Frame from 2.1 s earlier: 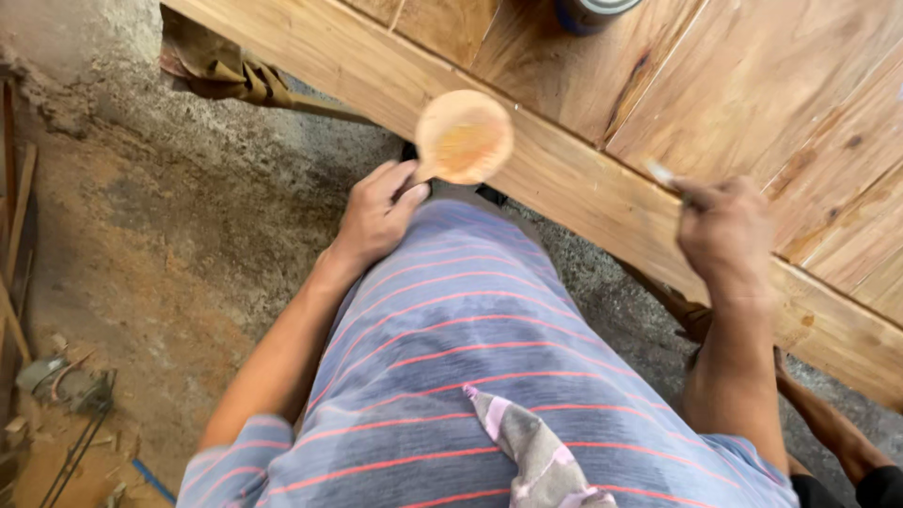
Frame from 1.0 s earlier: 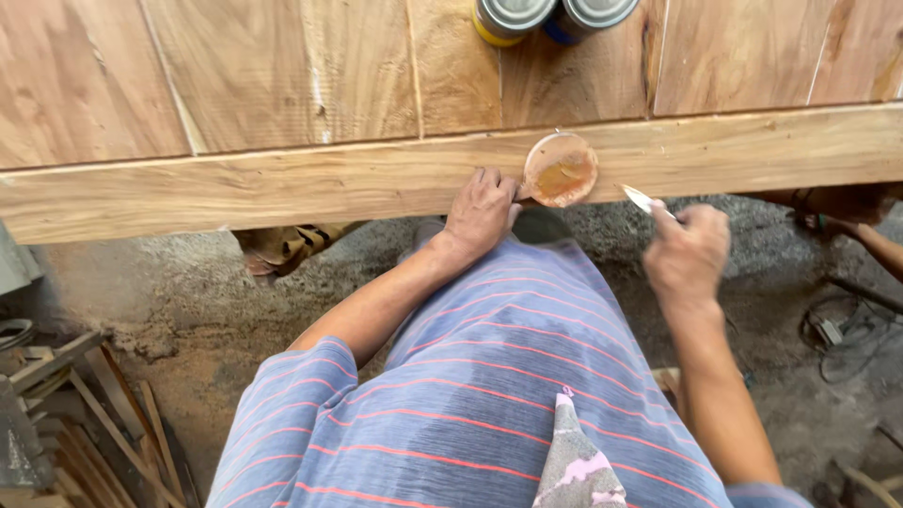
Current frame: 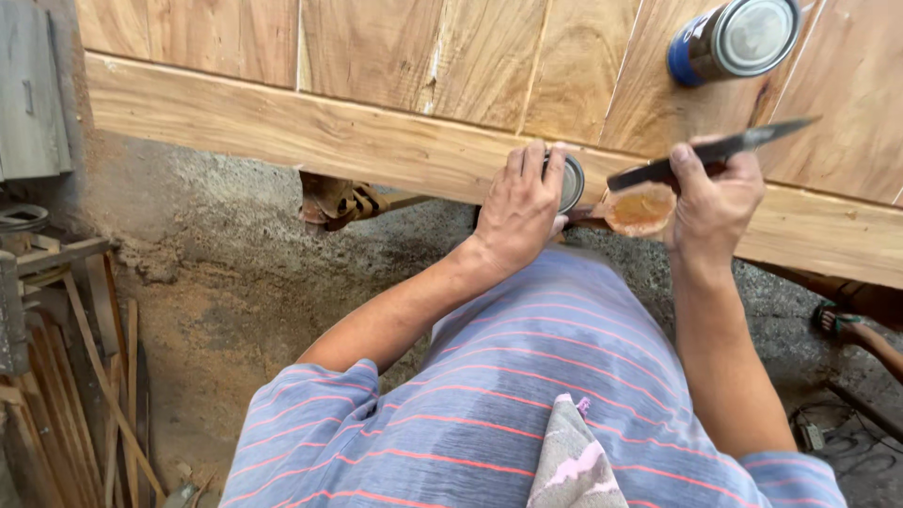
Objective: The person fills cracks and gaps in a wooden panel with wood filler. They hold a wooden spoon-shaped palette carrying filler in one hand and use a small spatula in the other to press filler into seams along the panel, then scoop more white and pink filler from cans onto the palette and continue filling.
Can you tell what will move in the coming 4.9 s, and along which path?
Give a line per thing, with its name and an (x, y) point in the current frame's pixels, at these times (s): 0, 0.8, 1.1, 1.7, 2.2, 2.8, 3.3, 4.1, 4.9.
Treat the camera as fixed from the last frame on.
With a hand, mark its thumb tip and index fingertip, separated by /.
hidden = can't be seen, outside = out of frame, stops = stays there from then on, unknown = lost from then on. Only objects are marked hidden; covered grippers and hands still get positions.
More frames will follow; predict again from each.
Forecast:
small metal spatula: (710, 152) (645, 161) (693, 195) (684, 199) (621, 222) (633, 227) (653, 237) (651, 275) (664, 270)
yellow epoxy can: (564, 183) (557, 183) (562, 201) (559, 192) (558, 199) (578, 193) (587, 212) (597, 220) (573, 196)
metal lid of yellow can: (566, 181) (556, 181) (556, 197) (512, 74) (424, 21) stops
left hand: (556, 217)/(556, 142) (549, 214)/(563, 156) (547, 236)/(573, 166) (505, 72)/(516, 38) (553, 238)/(529, 165) (583, 223)/(601, 174) (586, 233)/(611, 199) (599, 241)/(620, 204) (585, 224)/(577, 160)
right hand: (680, 151)/(697, 150) (640, 146)/(640, 157) (674, 188)/(669, 190) (672, 207)/(667, 202) (674, 251)/(658, 229) (663, 245)/(652, 222) (683, 262)/(667, 241) (677, 281)/(669, 273) (673, 289)/(676, 278)

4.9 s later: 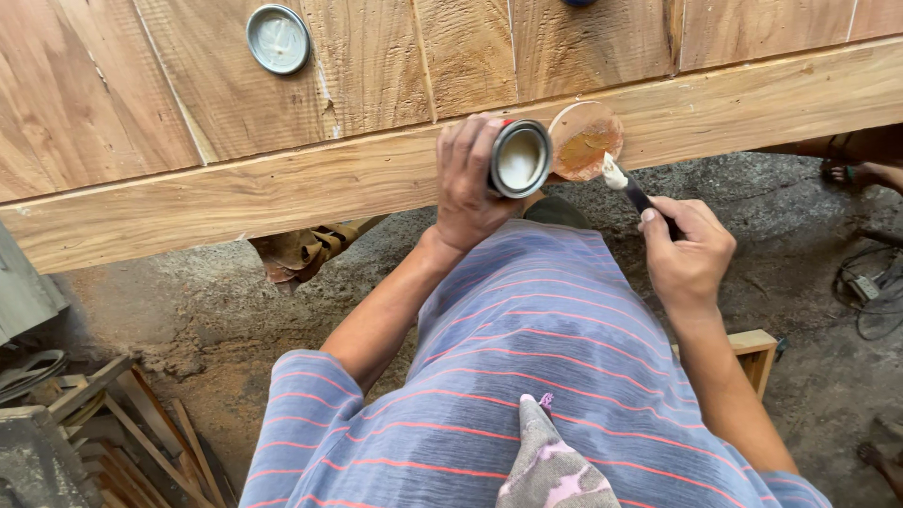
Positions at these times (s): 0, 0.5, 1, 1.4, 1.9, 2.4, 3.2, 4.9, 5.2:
small metal spatula: (635, 195) (619, 146) (574, 196) (567, 212) (615, 194) (621, 137) (660, 145) (723, 193) (723, 122)
yellow epoxy can: (515, 157) (488, 174) (515, 171) (524, 164) (509, 160) (481, 151) (481, 151) outside outside
blue epoxy can: (578, 3) (578, 3) (578, 3) (578, 3) (578, 3) (578, 3) (578, 3) (578, 3) outside
metal lid of yellow can: (278, 40) (278, 40) (278, 40) (278, 40) (278, 40) (278, 40) (464, 150) hidden outside
left hand: (538, 180)/(498, 122) (507, 190)/(468, 139) (529, 195)/(502, 141) (539, 185)/(524, 143) (530, 182)/(492, 126) (363, 88)/(281, 44) (482, 191)/(444, 147) outside (581, 3)/outside
right hand: (651, 211)/(650, 198) (644, 152)/(631, 143) (622, 208)/(600, 195) (596, 216)/(582, 206) (635, 208)/(627, 198) (654, 151)/(638, 141) (685, 176)/(678, 157) (726, 219)/(729, 205) (721, 150)/(724, 143)

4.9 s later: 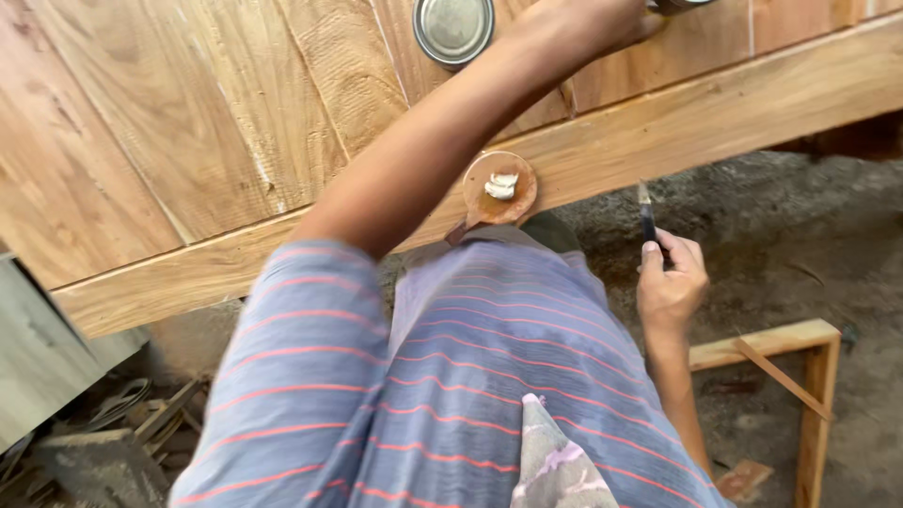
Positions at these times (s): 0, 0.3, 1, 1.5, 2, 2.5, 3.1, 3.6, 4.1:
small metal spatula: (648, 217) (630, 151) (488, 133) (489, 135) (558, 173) (554, 170) (428, 200) (448, 212) (502, 228)
yellow epoxy can: (677, 4) outside stops
blue epoxy can: (453, 31) (471, 45) (411, 202) (411, 194) (397, 204) (397, 204) (418, 202) (432, 201) (436, 202)
metal lid of blue can: (453, 23) (470, 37) (398, 203) (399, 192) (318, 168) (355, 98) stops
left hand: (635, 21)/(627, 9) (462, 70)/(463, 7) (421, 226)/(391, 169) (420, 221)/(397, 166) (320, 179)/(307, 129) (346, 174)/(331, 127) (451, 227)/(392, 182) (451, 225)/(414, 182) (456, 221)/(400, 186)
right hand: (653, 243)/(655, 228) (632, 178)/(635, 171) (454, 143)/(466, 131) (471, 128)/(476, 133) (573, 192)/(566, 174) (581, 192)/(568, 179) (456, 213)/(442, 192) (481, 216)/(461, 205) (518, 231)/(507, 219)

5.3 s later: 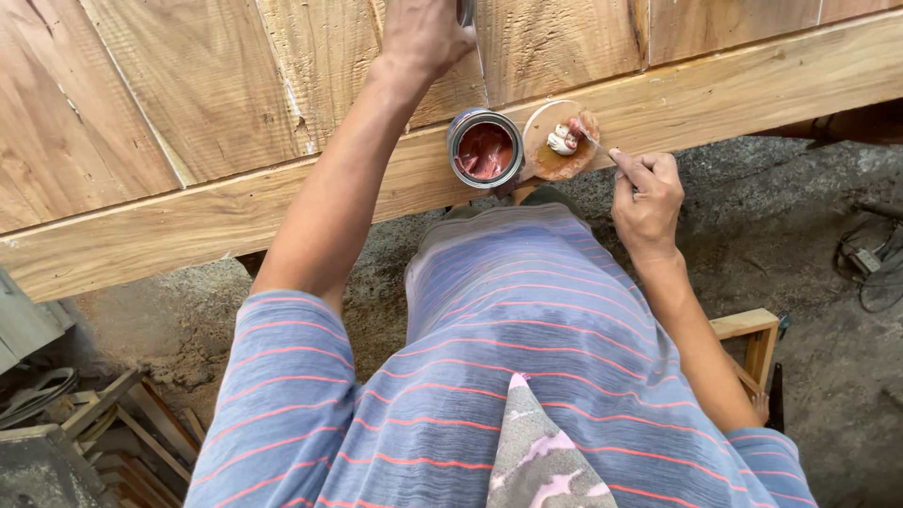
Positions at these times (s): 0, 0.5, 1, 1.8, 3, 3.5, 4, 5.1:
round wooden palette with handle: (560, 140) (560, 140) (560, 140) (560, 140) (526, 127) (741, 210) outside outside
small metal spatula: (595, 144) (631, 154) (607, 156) (609, 155) (733, 271) (854, 369) outside outside
blue epoxy can: (484, 147) (484, 147) (464, 136) outside outside outside outside hidden
metal lid of blue can: (466, 11) (483, 168) hidden hidden hidden outside outside hidden
left hand: (461, 29)/(450, 15) (500, 204)/(485, 153) (542, 145)/(527, 106) (611, 124)/(573, 16) (487, 161)/(482, 137) (703, 244)/(698, 221) outside outside
right hand: (621, 170)/(615, 152) (655, 182)/(649, 163) (629, 180)/(621, 160) (626, 178)/(623, 162) (734, 292)/(744, 280) (844, 387)/(861, 378) outside outside

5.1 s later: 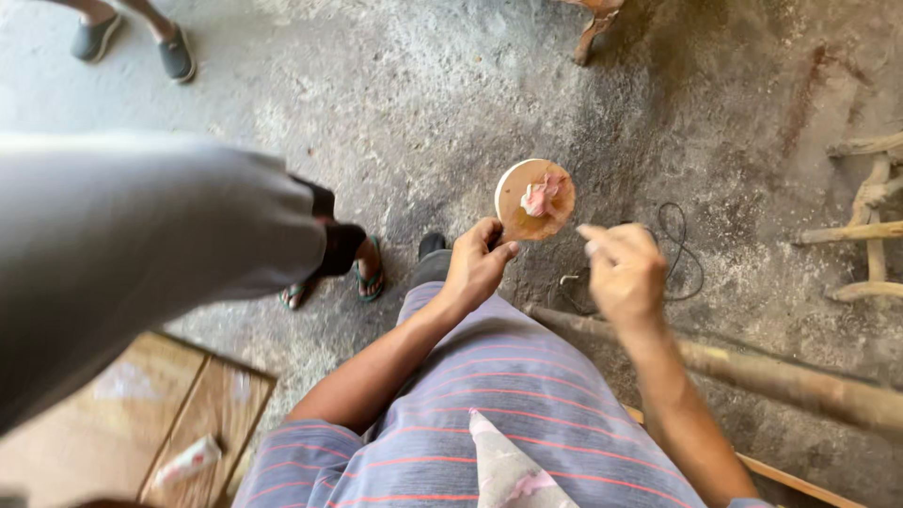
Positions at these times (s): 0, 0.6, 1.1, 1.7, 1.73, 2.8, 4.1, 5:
round wooden palette with handle: (535, 199) (635, 31) outside outside outside outside outside outside
small metal spatula: (583, 230) (669, 28) outside outside outside outside outside outside
left hand: (517, 244)/(511, 232) (606, 40)/(599, 36) outside outside outside outside outside outside
right hand: (591, 244)/(582, 226) (668, 47)/(671, 21) outside outside outside outside outside outside

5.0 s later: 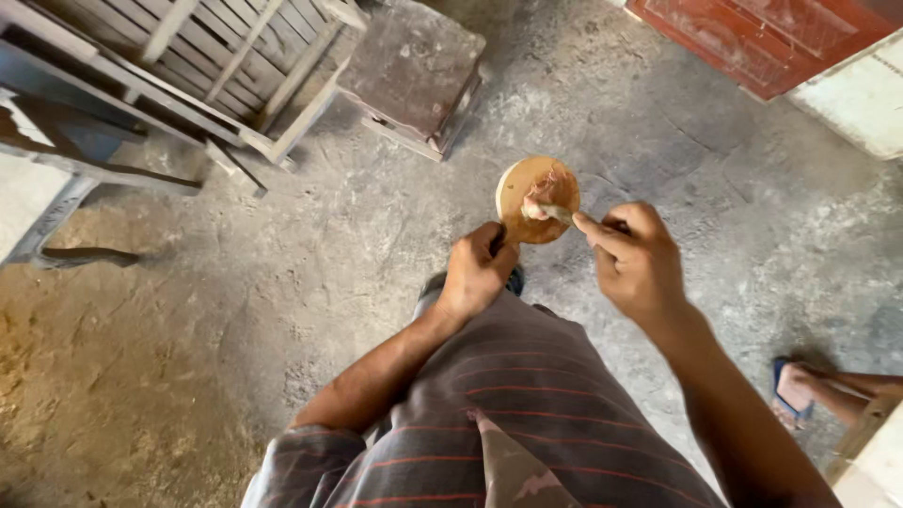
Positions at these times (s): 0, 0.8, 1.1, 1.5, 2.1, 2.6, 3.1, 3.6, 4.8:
round wooden palette with handle: (538, 199) outside outside outside outside outside outside outside outside
small metal spatula: (559, 214) (697, 6) outside outside outside outside outside outside outside
left hand: (511, 247)/(503, 253) (641, 22)/(627, 34) outside outside outside outside outside outside outside
right hand: (603, 236)/(582, 216) (722, 21)/outside outside outside outside outside outside outside outside

